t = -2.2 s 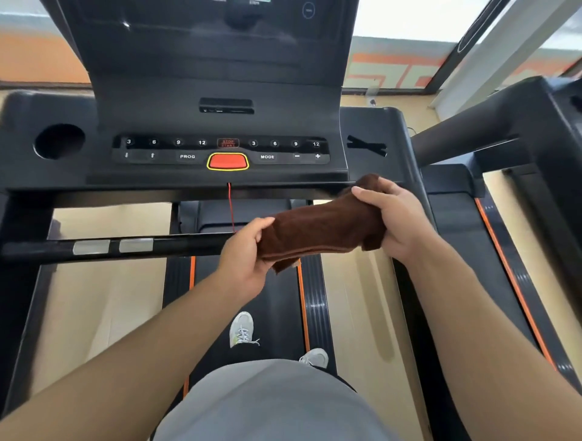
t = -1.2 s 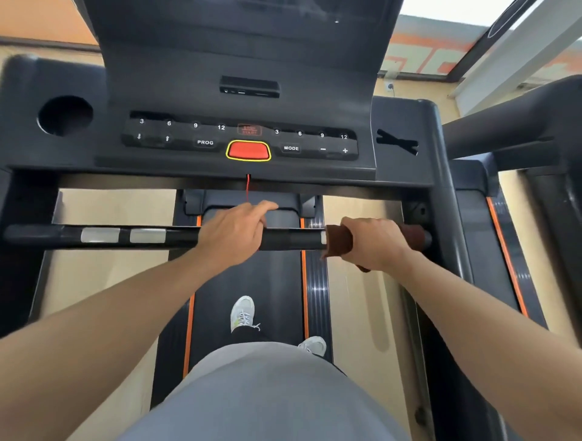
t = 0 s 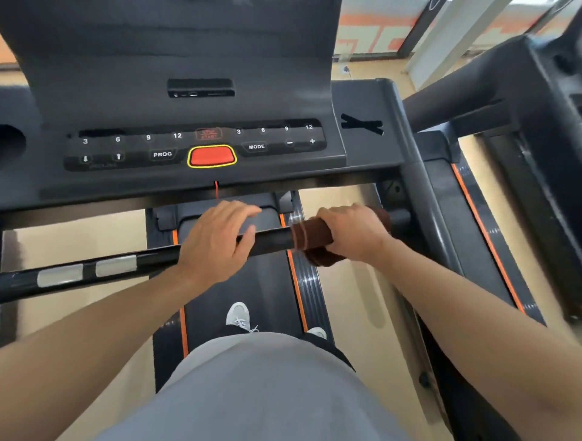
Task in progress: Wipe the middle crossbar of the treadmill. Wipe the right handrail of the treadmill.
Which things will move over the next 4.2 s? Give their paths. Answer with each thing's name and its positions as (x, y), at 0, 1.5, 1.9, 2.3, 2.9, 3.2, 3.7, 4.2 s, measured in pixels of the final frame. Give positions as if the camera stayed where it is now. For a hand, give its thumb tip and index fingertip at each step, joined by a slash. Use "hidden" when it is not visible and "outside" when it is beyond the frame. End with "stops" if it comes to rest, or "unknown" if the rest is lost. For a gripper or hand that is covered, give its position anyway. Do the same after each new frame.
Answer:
brown cleaning cloth: (320, 238) (354, 230) (368, 239) (452, 377) outside (486, 402) (477, 341) (412, 193)
left hand: (251, 224)/(254, 211) (348, 212)/(321, 223) (363, 227)/(366, 226) (431, 334)/(439, 349) outside (458, 407)/(417, 371) (504, 334)/(468, 306) (419, 156)/(416, 138)
right hand: (325, 240)/(323, 224) (352, 254)/(382, 244) (365, 251)/(358, 256) (499, 345)/(500, 348) outside (508, 420)/(513, 371) (463, 345)/(487, 321) (411, 180)/(425, 158)

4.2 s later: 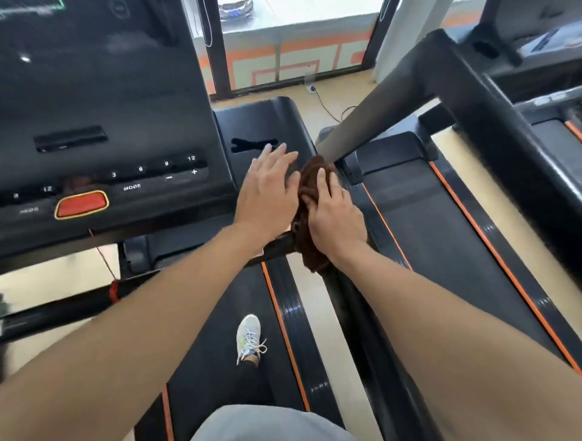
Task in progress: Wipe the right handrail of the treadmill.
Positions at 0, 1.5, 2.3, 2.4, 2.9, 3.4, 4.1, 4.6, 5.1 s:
brown cleaning cloth: (307, 209) (368, 354) (319, 253) (305, 227) (271, 146) (275, 141) (276, 173) (302, 188) (346, 300)
left hand: (293, 171)/(293, 153) (344, 353)/(336, 344) (309, 197)/(315, 184) (297, 164)/(296, 148) (244, 95)/(245, 80) (236, 66)/(244, 61) (292, 99)/(298, 102) (316, 107)/(316, 114) (383, 253)/(375, 226)
right hand: (307, 195)/(323, 169) (364, 392)/(379, 302) (325, 231)/(323, 198) (308, 202)/(308, 173) (263, 111)/(266, 93) (237, 159)/(237, 131) (278, 159)/(304, 137) (295, 152)/(305, 143) (339, 300)/(359, 260)

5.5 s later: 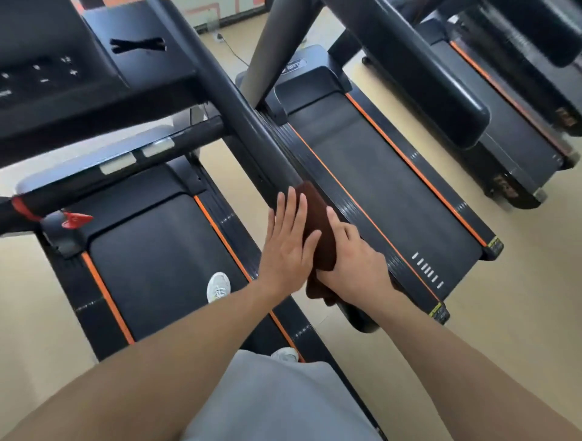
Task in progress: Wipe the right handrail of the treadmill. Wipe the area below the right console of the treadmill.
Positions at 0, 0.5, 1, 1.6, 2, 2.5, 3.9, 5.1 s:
brown cleaning cloth: (320, 238) (287, 207) (243, 139) (339, 264) (369, 303) (449, 357) (495, 134) (396, 39)
left hand: (313, 229)/(298, 196) (289, 214)/(272, 188) (237, 144)/(232, 136) (343, 273)/(313, 248) (388, 340)/(353, 311) (442, 329)/(429, 327) (483, 99)/(463, 112) (388, 22)/(371, 22)
right hand: (315, 262)/(331, 207) (287, 222)/(303, 173) (244, 154)/(237, 103) (337, 280)/(342, 229) (382, 332)/(388, 290) (458, 355)/(453, 337) (522, 111)/(535, 112) (396, 17)/(385, 25)

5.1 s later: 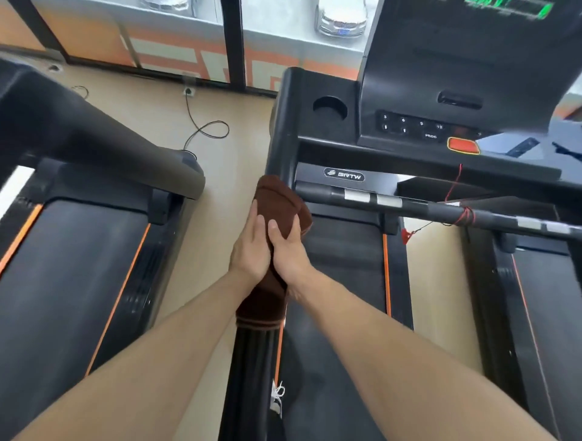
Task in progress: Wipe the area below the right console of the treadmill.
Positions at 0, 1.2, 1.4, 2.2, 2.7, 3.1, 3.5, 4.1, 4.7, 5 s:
brown cleaning cloth: (273, 241) (254, 410) (252, 417) (265, 239) (289, 154) (296, 122) (311, 100) (311, 97) (337, 111) (337, 111)
left hand: (258, 216)/(254, 200) (221, 438)/(218, 403) outside/(221, 415) (264, 229)/(268, 219) (288, 146)/(276, 128) (293, 108)/(281, 101) (302, 69)/(294, 69) (312, 95)/(298, 73) (287, 102)/(271, 99) (297, 104)/(266, 104)
right hand: (268, 217)/(293, 213) (239, 439)/(274, 383) outside/(274, 398) (278, 244)/(266, 213) (298, 155)/(296, 133) (302, 109)/(295, 85) (316, 68)/(310, 60) (321, 89)/(314, 79) (324, 128)/(324, 115) (322, 119)/(321, 124)

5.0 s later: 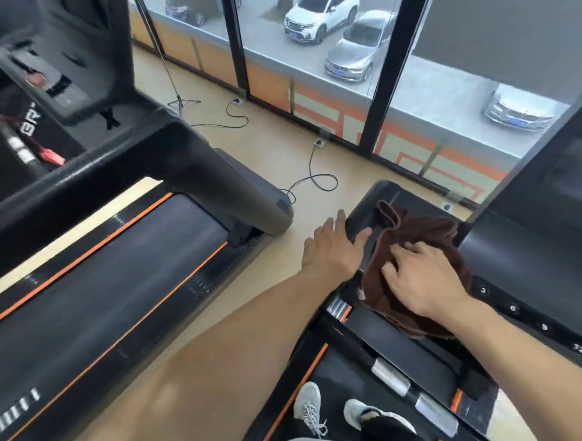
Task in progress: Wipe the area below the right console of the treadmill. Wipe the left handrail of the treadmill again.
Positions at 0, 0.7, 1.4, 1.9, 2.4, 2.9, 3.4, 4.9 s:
brown cleaning cloth: (414, 255) (417, 263) (430, 268) (433, 260) (399, 235) (412, 227) (413, 222) (387, 388)
left hand: (366, 228)/(338, 210) (365, 225)/(342, 223) (363, 223)/(341, 222) (350, 219)/(347, 225) (345, 219)/(345, 233) (346, 218)/(345, 222) (344, 218)/(345, 225) (350, 361)/(359, 332)
right hand: (388, 258)/(391, 256) (391, 270)/(397, 257) (415, 269)/(413, 274) (390, 250)/(381, 255) (358, 215)/(355, 200) (375, 213)/(390, 191) (382, 204)/(390, 183) (400, 405)/(389, 362)

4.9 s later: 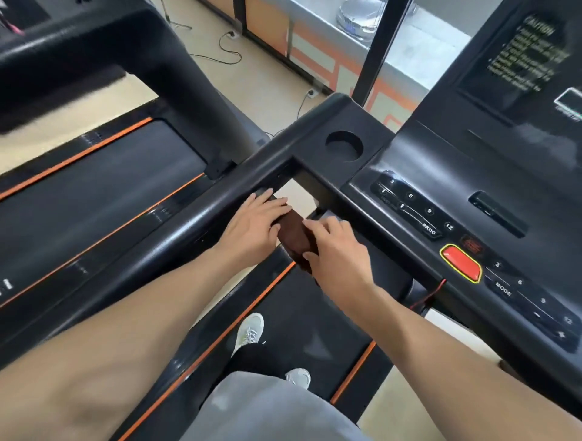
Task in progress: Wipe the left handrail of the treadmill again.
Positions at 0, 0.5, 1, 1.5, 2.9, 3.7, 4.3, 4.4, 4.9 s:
brown cleaning cloth: (298, 238) (277, 220) (297, 238) (267, 207) (359, 291) (329, 267) (377, 296) (385, 298) outside
left hand: (275, 223)/(288, 205) (252, 186)/(250, 157) (248, 190)/(233, 158) (246, 179)/(232, 165) (328, 209)/(320, 212) (335, 214)/(328, 224) (355, 252)/(370, 224) (386, 268)/(383, 271) outside
right hand: (305, 250)/(304, 221) (272, 231)/(295, 214) (297, 260)/(318, 250) (255, 219)/(272, 205) (375, 313)/(384, 302) (340, 285)/(351, 273) (381, 308)/(375, 294) (389, 319)/(387, 298) outside

